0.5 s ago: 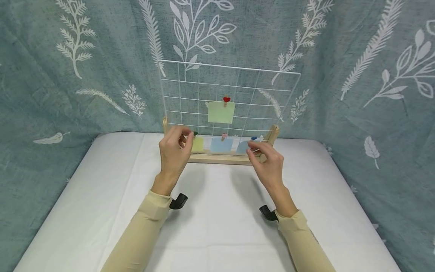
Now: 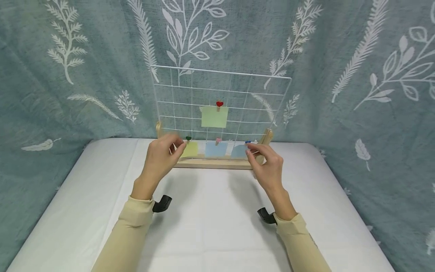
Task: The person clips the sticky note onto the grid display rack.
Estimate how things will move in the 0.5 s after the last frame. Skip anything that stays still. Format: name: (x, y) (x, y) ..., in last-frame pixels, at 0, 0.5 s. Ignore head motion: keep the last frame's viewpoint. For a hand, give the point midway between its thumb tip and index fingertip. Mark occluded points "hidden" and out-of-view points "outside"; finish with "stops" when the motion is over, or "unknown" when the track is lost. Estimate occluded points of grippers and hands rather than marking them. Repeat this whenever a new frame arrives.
left hand: (191, 144) (192, 154)

